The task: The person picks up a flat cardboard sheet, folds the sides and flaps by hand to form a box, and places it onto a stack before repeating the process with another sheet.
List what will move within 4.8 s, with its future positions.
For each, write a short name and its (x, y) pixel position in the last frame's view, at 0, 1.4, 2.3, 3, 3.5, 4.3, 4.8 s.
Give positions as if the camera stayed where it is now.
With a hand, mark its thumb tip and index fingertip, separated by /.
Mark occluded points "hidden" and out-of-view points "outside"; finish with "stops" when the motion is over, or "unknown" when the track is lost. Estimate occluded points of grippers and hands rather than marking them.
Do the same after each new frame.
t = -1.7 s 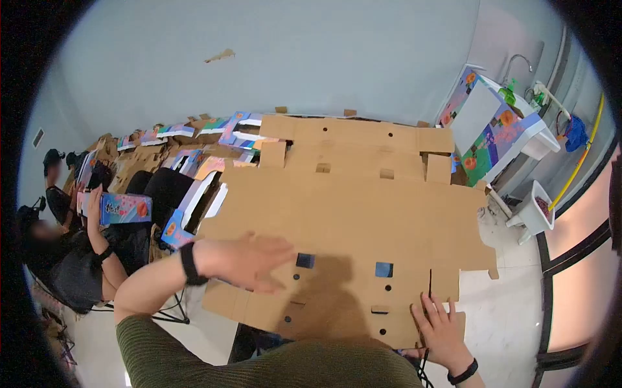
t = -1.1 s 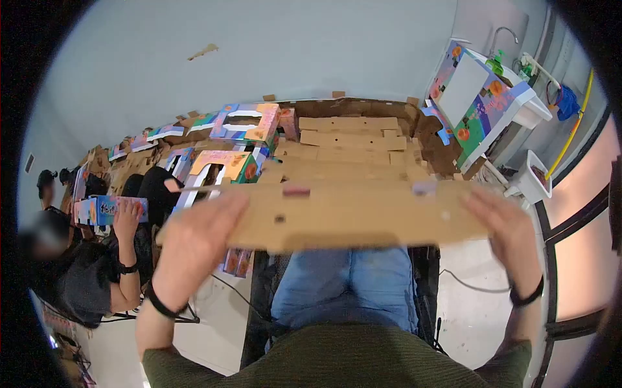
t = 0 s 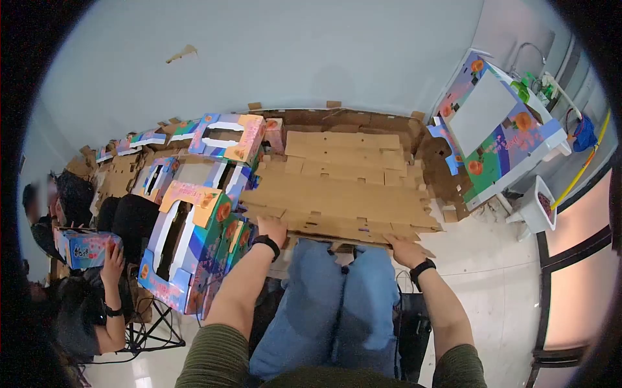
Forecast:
flat brown die-cut cardboard sheet: (338, 199) (344, 200) (329, 208) stops
colorful peach-print cardboard box: (185, 242) (185, 242) (188, 242) (185, 244) (248, 232) (323, 287) (326, 285)
left hand: (278, 229)/(281, 219) (284, 241)/(285, 231) (165, 280)/(153, 278) (174, 288)/(182, 282) (177, 325)/(187, 310) (286, 374)/(254, 345) (350, 369)/(350, 340)
right hand: (393, 249)/(384, 234) (397, 253)/(398, 238) (441, 263)/(446, 236) (401, 304)/(411, 276) (395, 345)/(412, 322) (369, 378)/(369, 355) (361, 378)/(364, 355)

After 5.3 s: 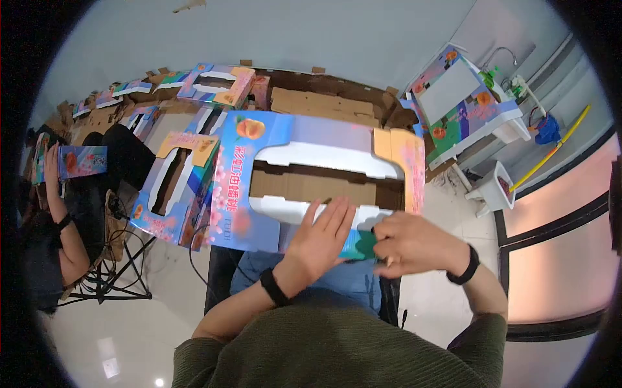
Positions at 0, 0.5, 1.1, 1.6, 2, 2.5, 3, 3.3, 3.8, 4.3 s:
colorful peach-print cardboard box: (319, 186) (317, 188) (316, 185) (314, 186) (309, 186) (312, 191) (319, 191) (327, 190) (332, 195) (337, 197)
left hand: (343, 257)/(350, 207) (339, 260)/(351, 212) (338, 261)/(349, 212) (349, 272)/(353, 212) (363, 167)/(357, 129) (366, 160)/(357, 132) (366, 158)/(357, 128) (366, 157)/(356, 127) (253, 219)/(232, 168) (247, 197)/(258, 193)
right hand: (381, 274)/(390, 255) (382, 169)/(390, 136) (381, 164)/(392, 132) (377, 166)/(388, 135) (377, 166)/(390, 136) (398, 144)/(407, 121) (455, 179)/(442, 180) (470, 165)/(459, 176) (483, 173)/(471, 178) (373, 276)/(355, 273)

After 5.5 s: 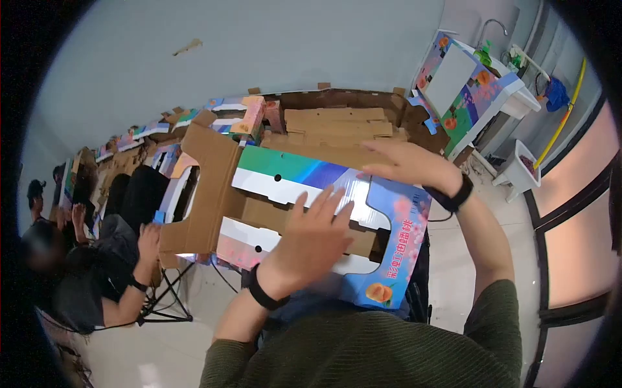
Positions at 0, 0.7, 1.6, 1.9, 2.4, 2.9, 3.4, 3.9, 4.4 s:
colorful peach-print cardboard box: (316, 223) (311, 228) (327, 217) (323, 215) (331, 195) (330, 201) (334, 204) (320, 206) (326, 203)
left hand: (346, 239)/(350, 204) (355, 192)/(358, 171) (352, 277)/(357, 233) (354, 276)/(355, 230) (365, 246)/(380, 223) (323, 295)/(331, 283) (292, 311)/(303, 289) (266, 288)/(267, 256) (257, 296)/(256, 266)
right hand: (365, 175)/(365, 141) (372, 207)/(383, 172) (365, 259)/(370, 247) (379, 273)/(397, 267) (488, 224)/(495, 221) (473, 216)/(472, 202) (458, 223)/(460, 200) (441, 259)/(436, 229) (414, 293)/(415, 263)

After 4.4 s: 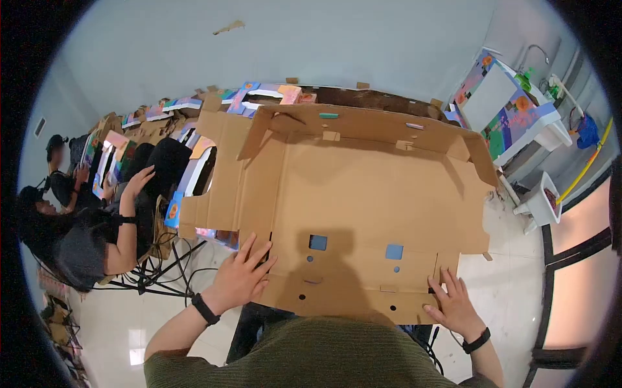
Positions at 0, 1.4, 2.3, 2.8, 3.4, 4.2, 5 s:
colorful peach-print cardboard box: (355, 204) (360, 190) (357, 191) (356, 191) (352, 201) (372, 91) (366, 150)
left hand: (267, 287)/(272, 256) (333, 143)/(338, 112) (318, 164)/(315, 125) (289, 172)/(285, 137) (266, 303)/(282, 286) (270, 59)/(297, 28) (314, 174)/(319, 168)
right hand: (425, 310)/(431, 280) (422, 306)/(426, 278) (422, 303)/(426, 276) (417, 317)/(423, 284) (432, 311)/(419, 294) (508, 111)/(491, 84) (410, 197)/(401, 186)

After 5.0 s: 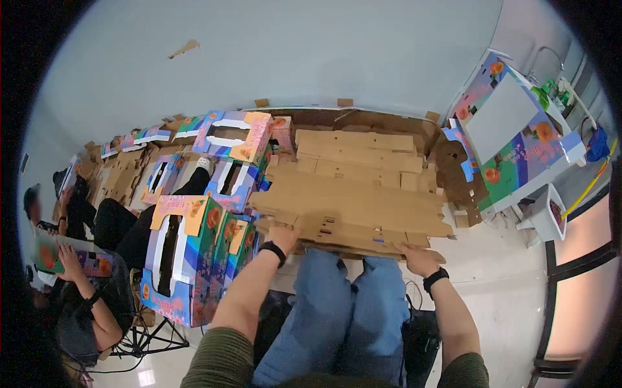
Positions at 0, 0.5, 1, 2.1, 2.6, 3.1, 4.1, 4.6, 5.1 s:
colorful peach-print cardboard box: (352, 202) (346, 199) (336, 208) (309, 258) stops
colorful peach-print cardboard box: (182, 255) (182, 255) (182, 255) (178, 263) (177, 261) (163, 253) (316, 368) (324, 348) (316, 367)
left hand: (290, 237)/(296, 227) (296, 241)/(296, 240) (282, 233)/(281, 220) (164, 302)/(179, 299) (163, 301)/(173, 295) (151, 307)/(158, 295) outside (352, 387)/(354, 372) outside/(353, 376)
right hand: (406, 259)/(396, 244) (412, 256)/(404, 243) (413, 262)/(414, 239) (434, 288)/(441, 260) (433, 296)/(442, 268) (432, 315)/(444, 287) outside outside outside

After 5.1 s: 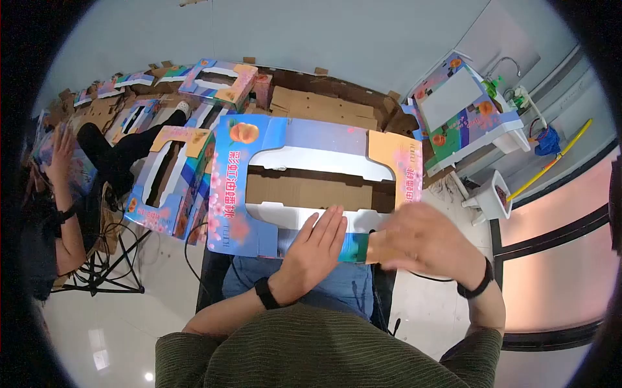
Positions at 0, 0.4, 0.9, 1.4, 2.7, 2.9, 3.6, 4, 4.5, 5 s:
colorful peach-print cardboard box: (316, 189) (311, 186) (315, 187) (314, 186) (323, 186) (327, 186) (331, 186) (330, 181) (319, 188) (313, 208)
left hand: (333, 262)/(342, 218) (333, 261)/(340, 218) (337, 257)/(341, 213) (336, 257)/(343, 217) (289, 229)/(288, 221) (296, 247)/(289, 234) (277, 153)/(277, 117) (280, 149)/(274, 113) (187, 138)/(184, 108) (146, 144)/(157, 139)
right hand: (389, 265)/(382, 243) (371, 162)/(379, 126) (454, 135)/(454, 119) (461, 166)/(451, 174) (303, 217)/(304, 194) (304, 217)/(304, 196) (301, 218)/(302, 196) (303, 218)/(302, 194) (297, 232)/(309, 211) (376, 289)/(357, 267)

